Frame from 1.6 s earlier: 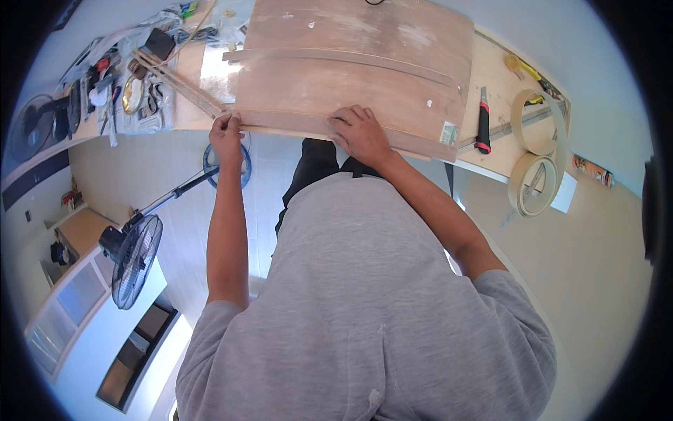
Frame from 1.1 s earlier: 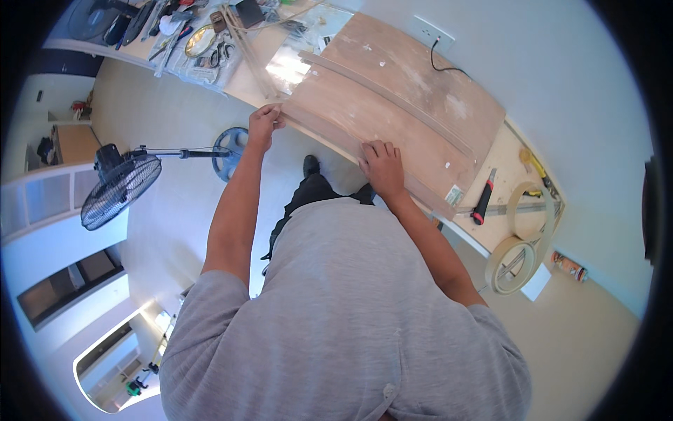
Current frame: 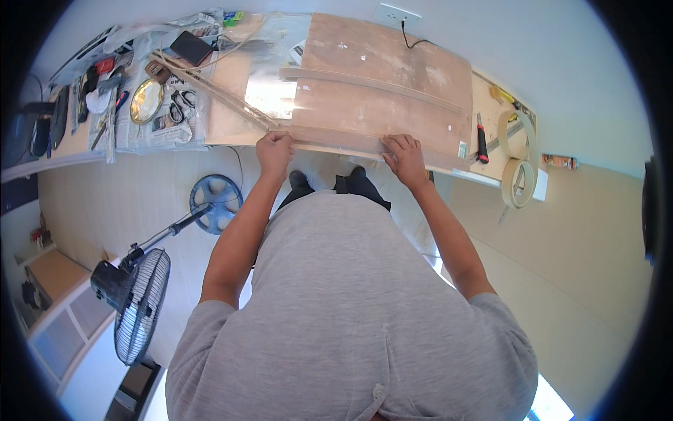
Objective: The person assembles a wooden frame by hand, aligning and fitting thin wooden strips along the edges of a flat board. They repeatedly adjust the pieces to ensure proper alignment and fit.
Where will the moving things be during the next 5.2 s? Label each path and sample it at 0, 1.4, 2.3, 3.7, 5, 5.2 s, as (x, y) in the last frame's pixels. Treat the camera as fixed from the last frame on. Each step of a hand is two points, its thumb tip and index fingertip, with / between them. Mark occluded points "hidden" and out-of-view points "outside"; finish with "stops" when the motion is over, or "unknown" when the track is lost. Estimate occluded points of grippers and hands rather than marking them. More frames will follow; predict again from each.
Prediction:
left hand: (292, 135)/(290, 136) (285, 138)/(279, 134) (283, 142)/(278, 138) (282, 141)/(277, 137) stops

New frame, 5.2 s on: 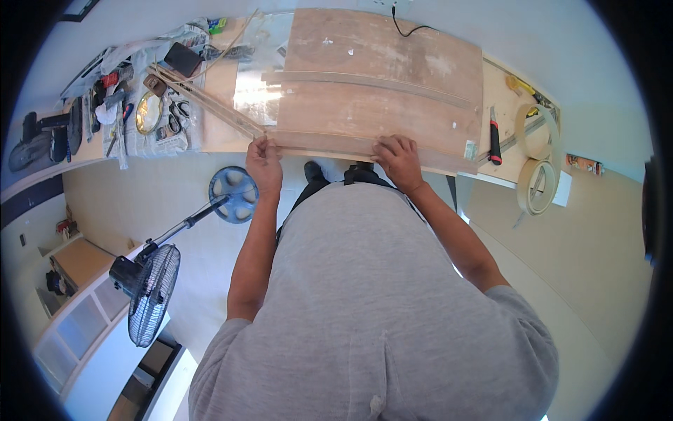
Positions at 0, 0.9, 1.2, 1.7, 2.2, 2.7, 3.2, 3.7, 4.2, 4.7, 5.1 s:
thin wooden strip with white patches: (375, 81) (375, 81) (375, 81) (375, 81) (375, 81) (373, 85) (374, 94) (333, 91) (318, 80) (310, 103) (315, 105)
left hand: (272, 143)/(267, 137) (265, 203)/(264, 201) (260, 204)/(258, 203) (276, 182)/(273, 178) (260, 153)/(257, 150) (275, 129)/(272, 123) (286, 114)/(282, 105) (256, 103)/(244, 93) (184, 123)/(191, 112) (167, 132)/(179, 130) (170, 132)/(180, 135)
right hand: (376, 159)/(376, 147) (329, 146)/(324, 127) (326, 145)/(320, 129) (325, 149)/(318, 136) (376, 91)/(379, 71) (387, 95)/(392, 83) (394, 102)/(400, 93) (370, 115)/(369, 101) (366, 87)/(366, 79) (351, 103)/(346, 96) (346, 108)/(344, 98)

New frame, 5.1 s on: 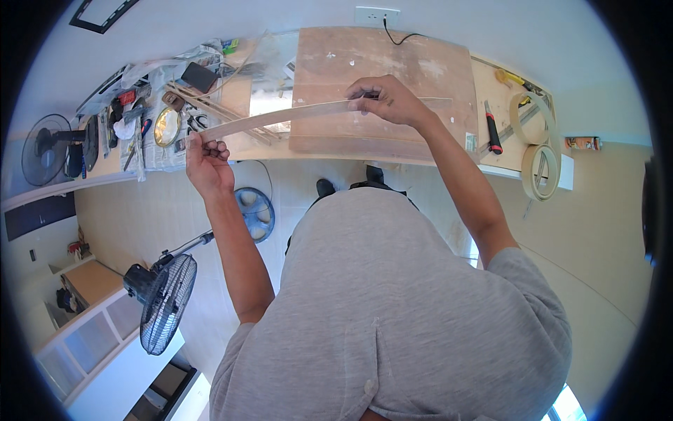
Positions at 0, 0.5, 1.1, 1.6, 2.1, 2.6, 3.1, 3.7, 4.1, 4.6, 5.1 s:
thin wooden strip with white patches: (324, 108) (335, 112) (343, 112) (306, 88) (278, 91) (279, 92) (296, 104) (292, 110) (282, 137) (269, 136) (270, 125)
left hand: (193, 135)/(202, 138) (291, 124)/(287, 119) (304, 112)/(305, 119) (318, 140)/(317, 130) (316, 150)/(316, 143) (295, 170)/(287, 164) (300, 180)/(290, 174) (296, 185)/(292, 179) (267, 185)/(273, 171) (249, 179)/(252, 158) (267, 194)/(260, 172)
right hand: (352, 107)/(349, 99) (349, 121)/(347, 104) (348, 123)/(348, 109) (324, 112)/(318, 107) (282, 93)/(269, 104) (281, 98)/(272, 100) (294, 108)/(295, 107) (291, 100)/(293, 104) (289, 82)/(286, 87) (283, 68)/(280, 76) (275, 78)/(269, 85)

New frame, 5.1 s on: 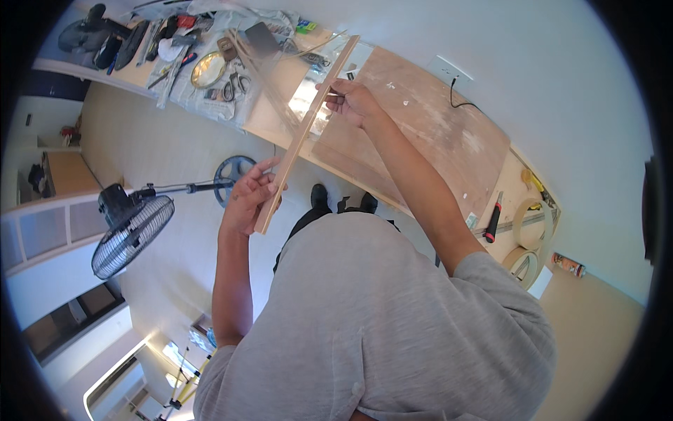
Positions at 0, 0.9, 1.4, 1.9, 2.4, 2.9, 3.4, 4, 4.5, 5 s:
thin wooden strip with white patches: (307, 122) (340, 128) (425, 181) (433, 187) (449, 181) (468, 197) (477, 208) (455, 201) (444, 208) (451, 230)
left hand: (276, 186)/(278, 161) (252, 187)/(259, 169) (329, 146)/(337, 144) (358, 142)/(353, 144) (370, 136)/(379, 121) (405, 130)/(418, 122) (406, 174)/(414, 161) (399, 225)/(397, 231) (398, 246)/(399, 236) (414, 277)/(419, 260)
right hand: (332, 81)/(323, 83) (360, 119)/(354, 116) (467, 198)/(460, 197) (477, 209)/(471, 211) (502, 217)/(496, 208) (499, 251)/(501, 245) (518, 238)/(517, 232) (511, 171)/(509, 172) (476, 186)/(469, 179) (461, 218)/(454, 210)

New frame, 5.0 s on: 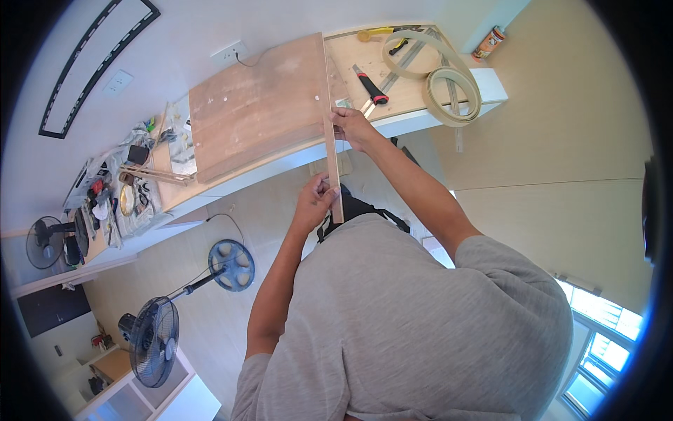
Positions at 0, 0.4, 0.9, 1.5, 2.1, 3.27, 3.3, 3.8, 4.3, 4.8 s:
thin wooden strip with white patches: (329, 128) (338, 113) (363, 132) (359, 105) (349, 105) (355, 76) (356, 72) (365, 64) (367, 68) (358, 81)
left hand: (338, 189)/(333, 175) (333, 183)/(331, 170) (286, 137)/(298, 132) (359, 137)/(356, 130) (369, 151)/(373, 150) (379, 134)/(385, 127) (381, 130)/(387, 122) (394, 103)/(396, 92) (384, 109)/(379, 96) (367, 89)/(369, 73)
right hand: (329, 114)/(322, 115) (340, 112)/(333, 115) (382, 139)/(370, 124) (349, 89)/(347, 88) (341, 90)/(340, 89) (349, 67)/(342, 68) (350, 63)/(343, 65) (348, 44)/(339, 48) (347, 45)/(338, 47) (343, 64)/(335, 60)

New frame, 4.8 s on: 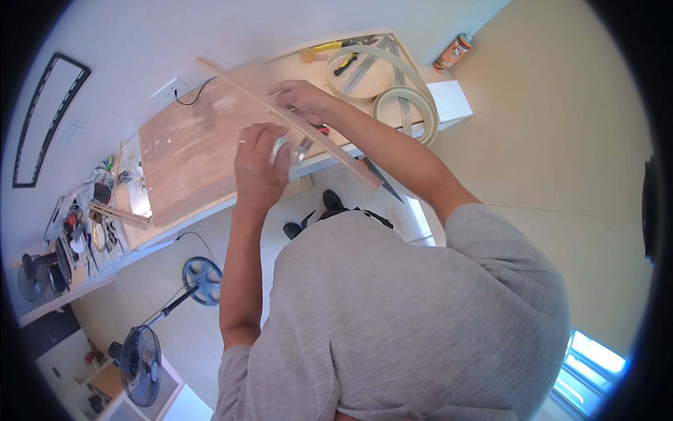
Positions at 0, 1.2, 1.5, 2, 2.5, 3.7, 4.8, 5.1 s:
thin wooden strip with white patches: (291, 118) (268, 152) (274, 154) (263, 161) (269, 160) (285, 153) stops
left hand: (285, 146)/(284, 129) (263, 190)/(266, 191) (273, 193)/(272, 193) (264, 204)/(251, 195) (271, 199)/(259, 187) (292, 173)/(280, 164) (293, 170)/(274, 153) (291, 164)/(278, 153)
right hand: (273, 102)/(267, 96) (286, 147)/(283, 146) (278, 97)/(278, 97) (280, 99)/(270, 89) (287, 91)/(276, 83) (274, 81)/(266, 83) stops

